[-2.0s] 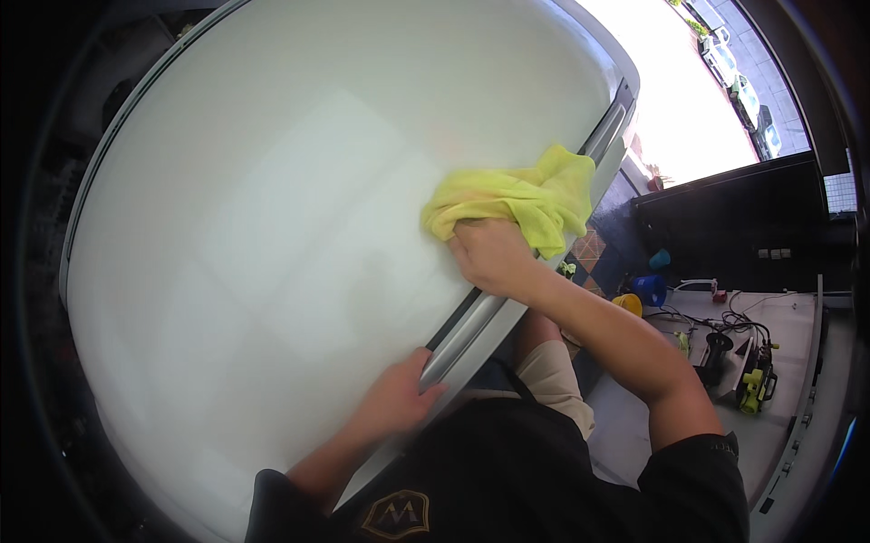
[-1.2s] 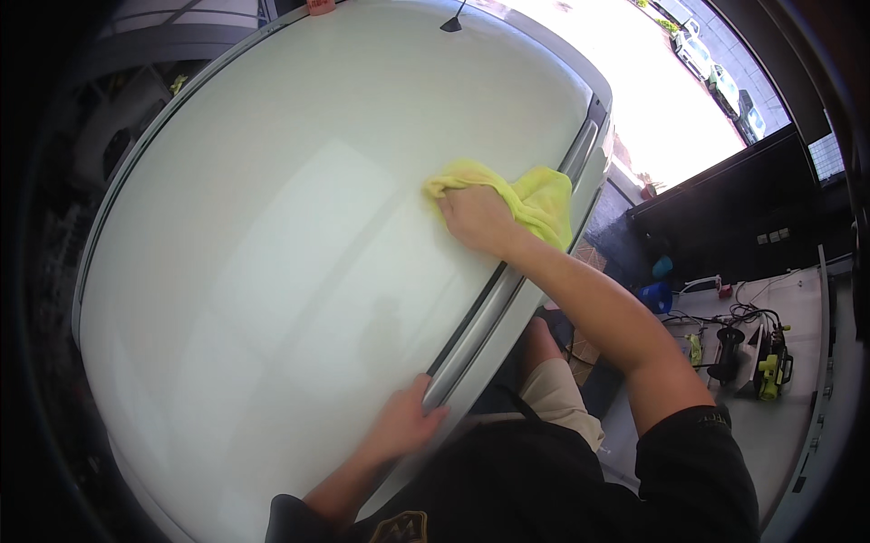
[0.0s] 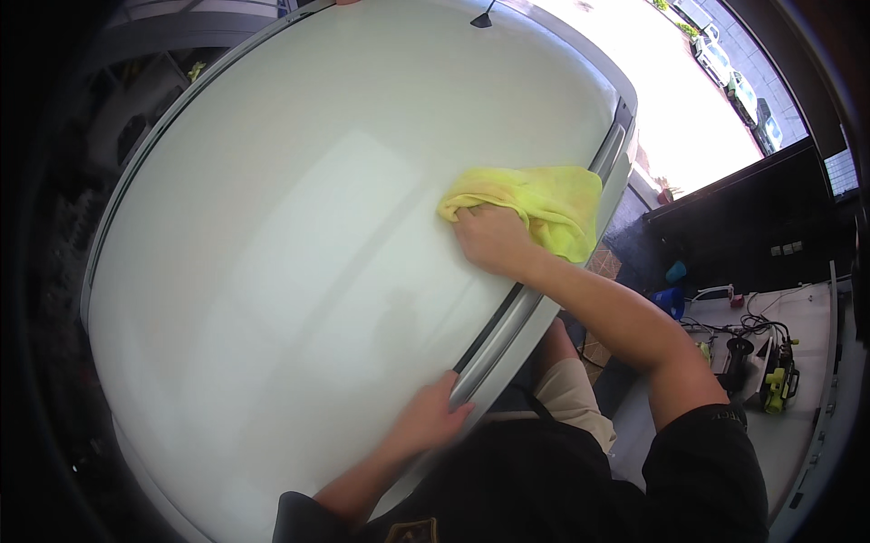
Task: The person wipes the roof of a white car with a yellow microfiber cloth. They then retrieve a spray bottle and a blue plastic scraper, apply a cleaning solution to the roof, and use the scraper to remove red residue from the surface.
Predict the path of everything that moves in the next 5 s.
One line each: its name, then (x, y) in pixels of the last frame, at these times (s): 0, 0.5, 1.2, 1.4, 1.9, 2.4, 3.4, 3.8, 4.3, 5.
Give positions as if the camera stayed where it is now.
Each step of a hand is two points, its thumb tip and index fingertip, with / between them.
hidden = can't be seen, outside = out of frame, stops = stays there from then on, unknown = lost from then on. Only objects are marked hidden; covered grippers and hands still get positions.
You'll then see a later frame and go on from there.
yellow microfiber cloth: (537, 201) (531, 204) (555, 189) (558, 183) (547, 176) (532, 197) (536, 184) (559, 166) (557, 166) (560, 158)
right hand: (456, 205)/(468, 203) (459, 215)/(473, 220) (462, 184)/(477, 194) (463, 196)/(478, 207) (467, 168)/(479, 181) (466, 210)/(481, 215) (491, 220)/(501, 220) (502, 214)/(518, 224) (486, 216)/(506, 225) (503, 211)/(519, 219)

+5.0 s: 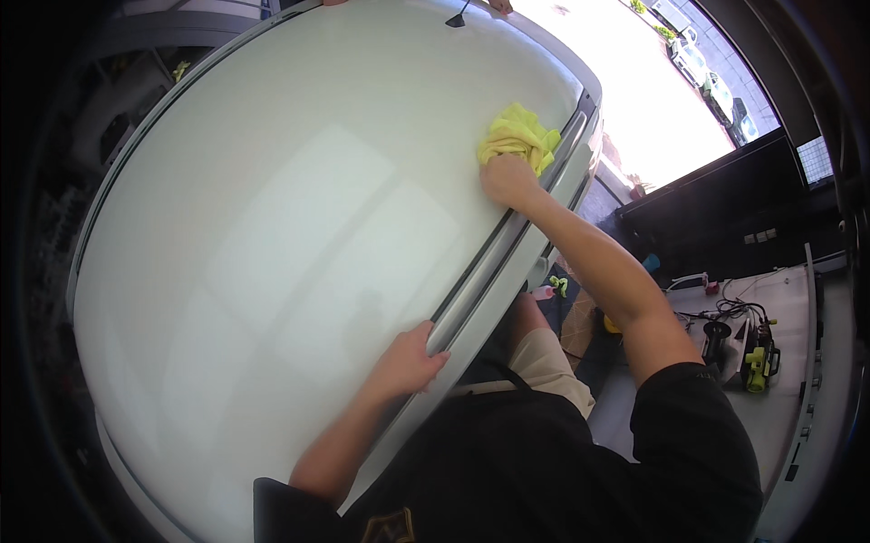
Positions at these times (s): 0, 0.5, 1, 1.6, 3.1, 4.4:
yellow microfiber cloth: (518, 137) (500, 150) (500, 137) (494, 147) (495, 144) (590, 207)
right hand: (468, 184)/(484, 193) (470, 198)/(482, 198) (463, 183)/(474, 181) (472, 198)/(480, 189) (450, 183)/(462, 182) (654, 157)/(631, 152)

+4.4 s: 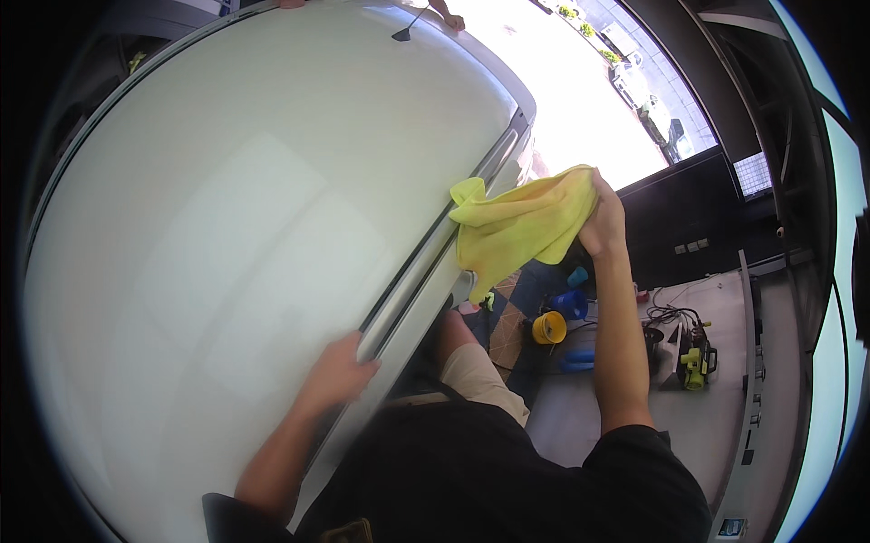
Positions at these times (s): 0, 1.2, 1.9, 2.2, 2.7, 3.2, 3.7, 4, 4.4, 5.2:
yellow microfiber cloth: (521, 221) (452, 200) (444, 199) (436, 203) (441, 191) (417, 218) (430, 201) (435, 196) (426, 198) (440, 171)
right hand: (586, 175)/(565, 170) (407, 211)/(409, 202) (397, 219)/(394, 202) (396, 216)/(396, 203) (403, 200)/(399, 190) (411, 203)/(408, 195) (395, 223)/(389, 201) (405, 211)/(401, 198) (406, 194)/(400, 187) (402, 181)/(391, 159)

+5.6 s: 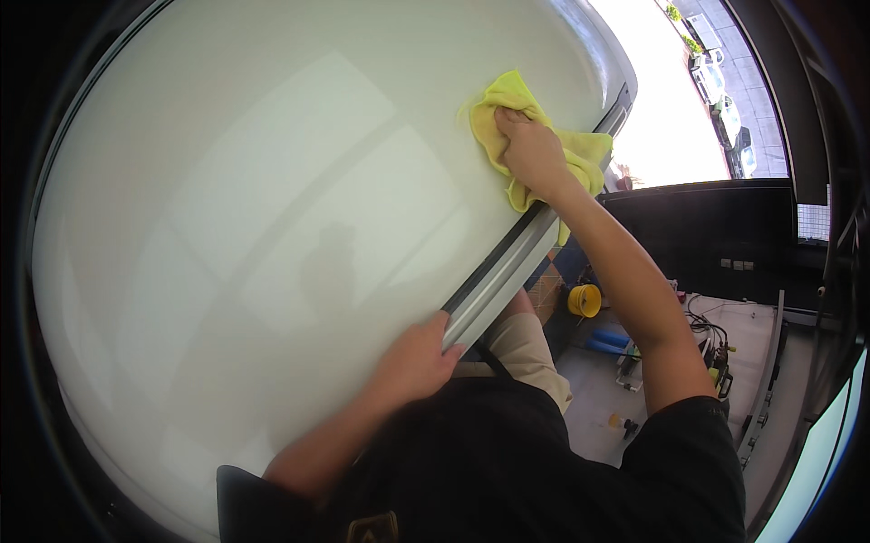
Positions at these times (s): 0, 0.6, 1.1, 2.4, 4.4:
yellow microfiber cloth: (533, 130) (540, 153) (527, 146) (555, 140) (532, 163)
right hand: (503, 143)/(495, 120) (531, 184)/(522, 157) (490, 151)/(481, 129) (544, 149)/(533, 138) (531, 153)/(538, 131)

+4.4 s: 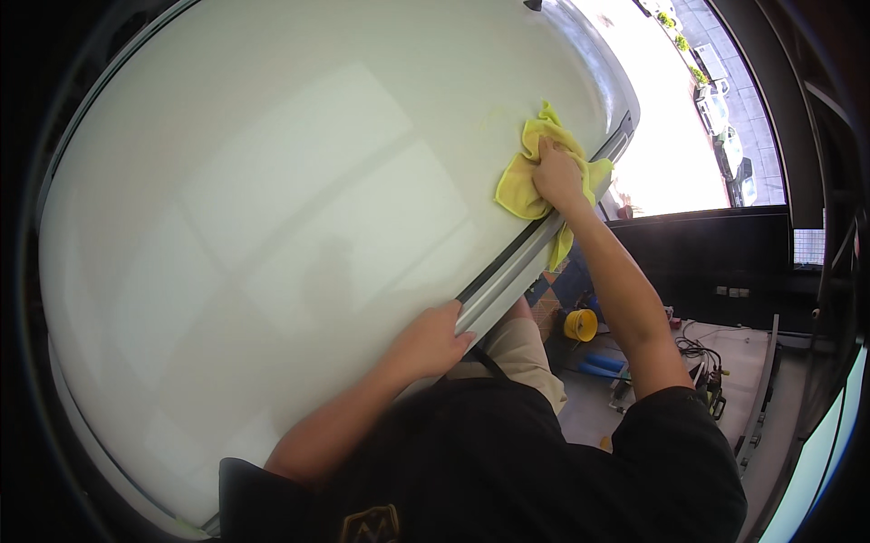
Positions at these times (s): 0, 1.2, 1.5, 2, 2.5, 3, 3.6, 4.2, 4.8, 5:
yellow microfiber cloth: (534, 176) (500, 144) (493, 130) (550, 148) (597, 238) (796, 292) outside (639, 300) (626, 320) (637, 313)
left hand: (470, 334)/(456, 321) (470, 337)/(451, 326) (470, 332)/(453, 319) (470, 332)/(454, 319) (466, 330)/(452, 321) (450, 331)/(434, 316) (448, 325)/(439, 317) (476, 288)/(466, 255) (473, 241)/(486, 216) (411, 228)/(420, 194)
right hand: (534, 167)/(540, 148) (505, 130)/(500, 123) (487, 123)/(480, 116) (575, 141)/(571, 138) (665, 273)/(659, 259) (768, 247)/(763, 243) outside (687, 279)/(687, 269) (677, 321)/(673, 307) (682, 314)/(678, 300)

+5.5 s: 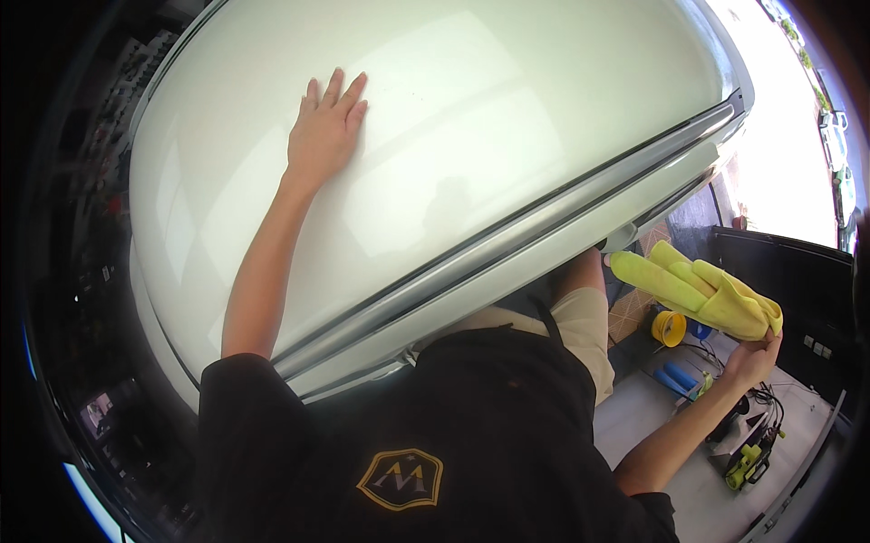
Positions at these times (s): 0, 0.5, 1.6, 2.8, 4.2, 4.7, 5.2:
yellow microfiber cloth: (703, 293) (703, 269) (709, 235) (683, 141) (637, 150) (648, 146) hidden
left hand: (364, 108)/(359, 78) (305, 170)/(301, 136) (319, 203)/(300, 165) (452, 296)/(436, 287) (341, 240)/(326, 253) (374, 253)/(358, 257) (411, 208)/(368, 202)
right hand: (775, 332)/(773, 311) (795, 295)/(793, 264) (798, 250)/(795, 222) (648, 149)/(645, 152) (606, 140)/(594, 127) (606, 183)/(591, 151) unknown

